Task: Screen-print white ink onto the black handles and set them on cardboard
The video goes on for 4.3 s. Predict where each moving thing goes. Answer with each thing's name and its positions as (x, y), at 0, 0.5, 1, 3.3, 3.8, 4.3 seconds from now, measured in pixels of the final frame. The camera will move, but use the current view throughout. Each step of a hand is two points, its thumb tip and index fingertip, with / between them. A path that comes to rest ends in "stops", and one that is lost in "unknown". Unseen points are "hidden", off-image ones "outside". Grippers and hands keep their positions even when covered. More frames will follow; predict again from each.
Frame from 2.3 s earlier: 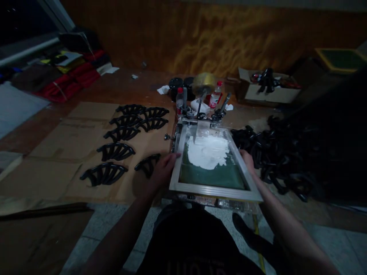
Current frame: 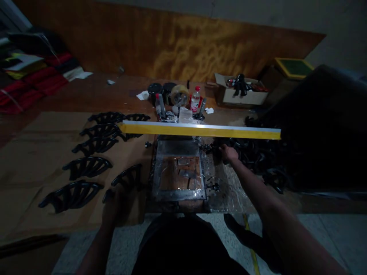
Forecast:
aluminium screen-printing frame: (198, 129) (198, 129) (193, 166) (194, 135) (194, 135) (194, 167)
black plastic handle: (110, 196) (109, 192) (107, 188) hidden hidden hidden
black plastic handle: (221, 151) (184, 166) hidden hidden (105, 193) (105, 193)
black plastic handle: hidden hidden hidden (233, 153) (182, 167) hidden
left hand: (125, 191)/(126, 189) (133, 149)/(140, 153) (157, 168)/(161, 164) unknown
right hand: (222, 147)/(224, 147) (195, 171)/(187, 165) (213, 150)/(211, 144) (236, 151)/(232, 151) (191, 169)/(181, 168) (214, 148)/(210, 143)

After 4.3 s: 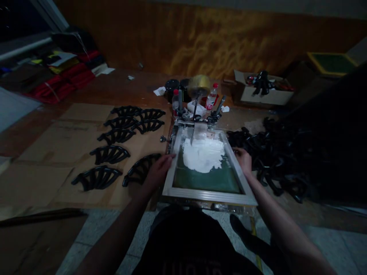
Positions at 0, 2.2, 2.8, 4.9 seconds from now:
aluminium screen-printing frame: (206, 164) (208, 124) stops
nested bunch of black handles: (143, 167) (139, 170) (142, 164) (148, 140)
left hand: (170, 157)/(174, 155) (142, 185)/(144, 182) (152, 173)/(146, 166) (152, 188)/(152, 189)
right hand: (229, 147)/(225, 142) (153, 178)/(153, 176) (153, 167)/(149, 167) (231, 180)/(228, 169)

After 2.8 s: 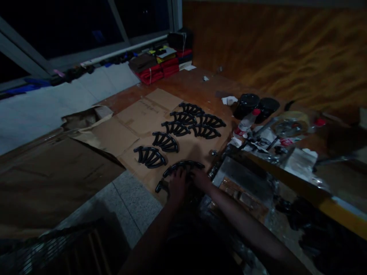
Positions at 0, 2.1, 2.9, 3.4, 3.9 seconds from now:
aluminium screen-printing frame: (315, 191) (315, 191) outside (257, 221) (251, 216)
small ink squeegee: (301, 161) (301, 161) (301, 161) (301, 161) (256, 229)
nested bunch of black handles: (185, 168) (203, 151) stops
black plastic handle: hidden (291, 252) (238, 203) hidden hidden
left hand: (189, 181)/(186, 171) (184, 196)/(182, 196) (245, 160)/(240, 159) (221, 196)/(220, 185) (218, 195)/(217, 184)
right hand: (192, 176)/(187, 172) (278, 257)/(278, 238) (240, 210)/(233, 201) (304, 215)/(309, 208) (250, 228)/(241, 221)

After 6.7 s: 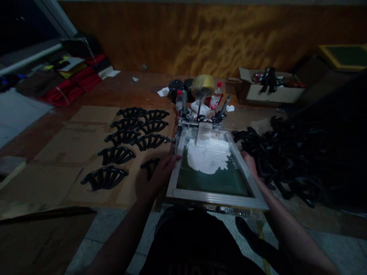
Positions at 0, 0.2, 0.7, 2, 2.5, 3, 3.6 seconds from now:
aluminium screen-printing frame: (211, 166) (204, 167) (205, 166) (219, 133) (219, 133) (212, 165) (204, 166)
small ink squeegee: (204, 131) (204, 131) (200, 164) (206, 113) (206, 113) (206, 113) (197, 169)
black plastic handle: hidden hidden hidden (227, 155) (207, 164) hidden hidden
left hand: (174, 157)/(180, 156) (179, 170)/(177, 161) (179, 170)/(178, 163) unknown
right hand: (232, 151)/(227, 153) (213, 143)/(215, 130) (205, 171)/(201, 170) (224, 164)/(218, 163) (215, 166)/(207, 161) (227, 153)/(226, 152) (204, 169)/(200, 169)

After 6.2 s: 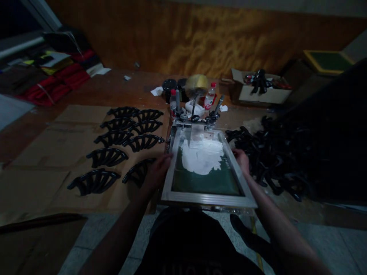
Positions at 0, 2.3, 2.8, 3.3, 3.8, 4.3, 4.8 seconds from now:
aluminium screen-printing frame: (204, 166) (237, 127) (237, 127) (204, 166) (201, 165) (200, 165) (239, 122)
small ink squeegee: (197, 134) (197, 134) (197, 134) (197, 134) (195, 172) (191, 149) hidden
black plastic handle: hidden (242, 171) (191, 166) hidden hidden hidden (196, 164)

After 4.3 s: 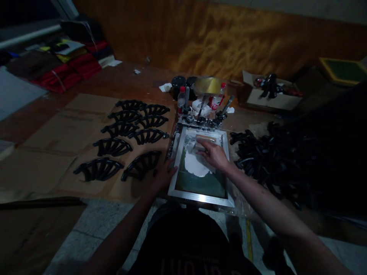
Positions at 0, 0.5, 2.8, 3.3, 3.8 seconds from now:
aluminium screen-printing frame: (202, 164) (247, 124) (234, 134) (234, 134) (213, 160)
small ink squeegee: (196, 146) hidden (211, 114) stops
black plastic handle: hidden (198, 163) (145, 175) hidden hidden
black plastic handle: hidden hidden (196, 157) (211, 160) hidden
left hand: (176, 166)/(175, 159) (171, 113)/(181, 116) (141, 185)/(145, 182) (153, 157)/(155, 159) (173, 145)/(178, 148)
right hand: (201, 154)/(198, 144) (209, 160)/(211, 160) (198, 161)/(194, 159) (218, 164)/(212, 158) unknown

